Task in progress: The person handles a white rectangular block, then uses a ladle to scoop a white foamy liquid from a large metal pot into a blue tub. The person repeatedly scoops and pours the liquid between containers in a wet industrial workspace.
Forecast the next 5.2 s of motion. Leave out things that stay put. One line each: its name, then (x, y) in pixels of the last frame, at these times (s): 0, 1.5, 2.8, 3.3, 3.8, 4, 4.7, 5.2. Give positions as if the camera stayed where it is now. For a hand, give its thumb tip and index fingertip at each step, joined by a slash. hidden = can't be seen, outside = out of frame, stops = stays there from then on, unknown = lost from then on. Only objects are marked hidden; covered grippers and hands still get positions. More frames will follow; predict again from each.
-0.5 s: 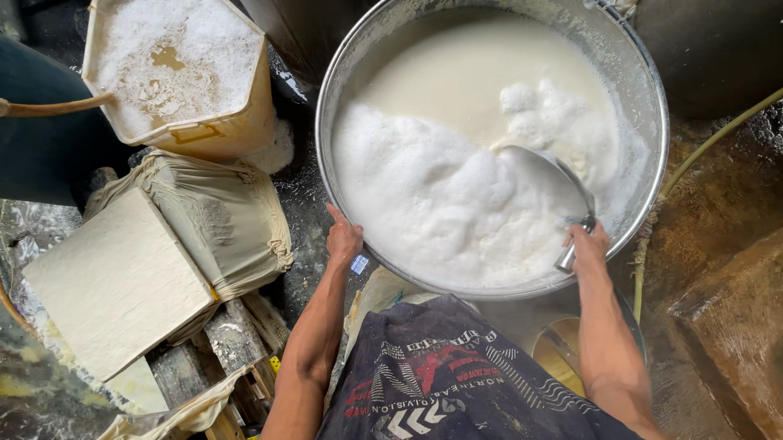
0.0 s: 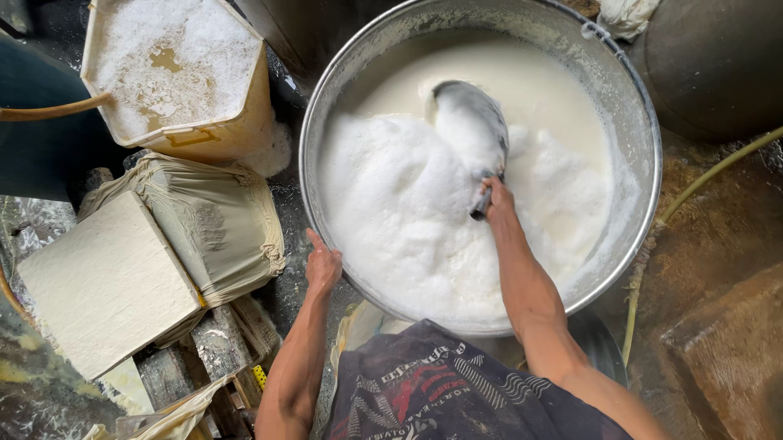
wide metal ladle with short handle: (471, 132) (529, 202) (401, 109) (463, 148) (541, 199) (540, 218) (430, 103) (403, 132)
left hand: (336, 252)/(303, 232) (343, 240)/(310, 217) (326, 256)/(294, 236) (331, 247)/(301, 225) (339, 241)/(307, 217) (339, 244)/(307, 221) (326, 253)/(295, 232) (322, 254)/(293, 234)
right hand: (481, 171)/(482, 173) (544, 225)/(566, 207) (428, 126)/(432, 110) (480, 164)/(486, 139) (552, 228)/(571, 210) (553, 256)/(566, 243) (455, 138)/(459, 131) (430, 147)/(435, 123)

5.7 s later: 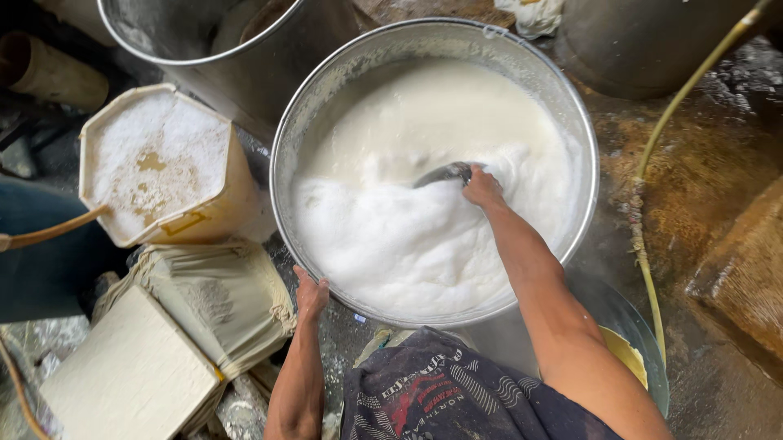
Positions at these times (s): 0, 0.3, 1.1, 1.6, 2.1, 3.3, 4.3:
wide metal ladle with short handle: (445, 175) (482, 197) (510, 271) outside outside outside (612, 264)
left hand: (325, 280)/(290, 266) (330, 272)/(295, 257) (356, 290)/(361, 282) outside outside (438, 313)/(431, 284) (475, 279)/(467, 260)
right hand: (470, 187)/(471, 169) (497, 216)/(507, 191) (528, 387)/(545, 358) outside outside outside (601, 355)/(610, 345)

